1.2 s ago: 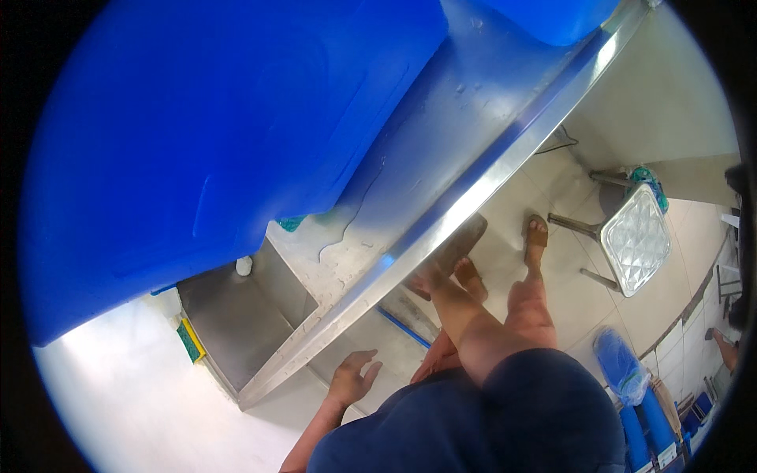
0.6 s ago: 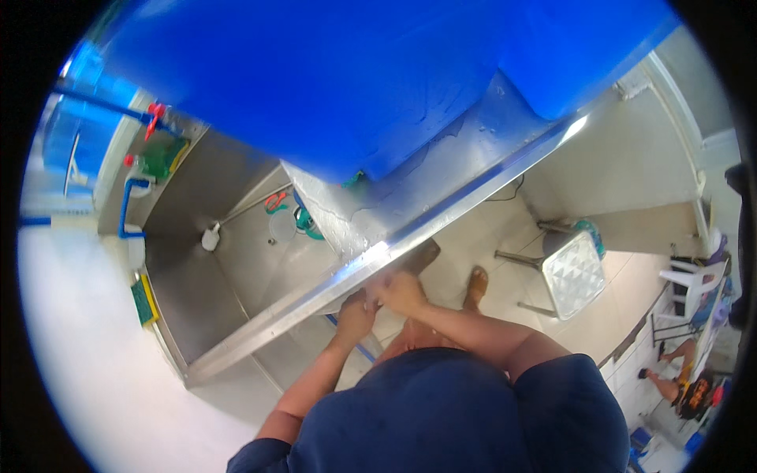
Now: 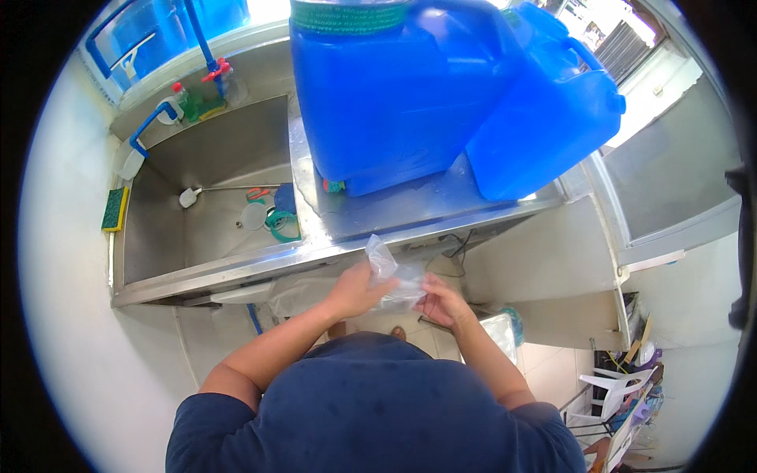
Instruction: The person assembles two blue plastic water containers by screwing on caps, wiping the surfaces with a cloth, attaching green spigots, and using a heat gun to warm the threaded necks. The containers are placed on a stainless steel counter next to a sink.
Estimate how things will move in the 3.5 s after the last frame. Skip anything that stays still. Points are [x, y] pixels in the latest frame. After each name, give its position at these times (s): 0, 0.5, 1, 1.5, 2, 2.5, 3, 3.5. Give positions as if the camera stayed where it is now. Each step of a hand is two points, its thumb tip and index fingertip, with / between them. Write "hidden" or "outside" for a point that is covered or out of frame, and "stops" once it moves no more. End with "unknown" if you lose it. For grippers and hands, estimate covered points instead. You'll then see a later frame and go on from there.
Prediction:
clear plastic bag: [396, 279] [415, 252] [384, 250] [404, 281] [412, 259] [452, 288] [415, 283] [458, 285]
left hand: [394, 281]/[383, 262] [374, 256]/[340, 225] [424, 267]/[415, 268] [391, 270]/[394, 269] [344, 234]/[345, 238] [360, 239]/[368, 244] [358, 246]/[372, 246] [447, 234]/[451, 234]
right hand: [423, 281]/[416, 278] [469, 264]/[469, 246] [431, 263]/[449, 206] [444, 244]/[436, 239] [480, 256]/[478, 235] [561, 291]/[540, 249] [454, 308]/[455, 292] [545, 311]/[536, 314]

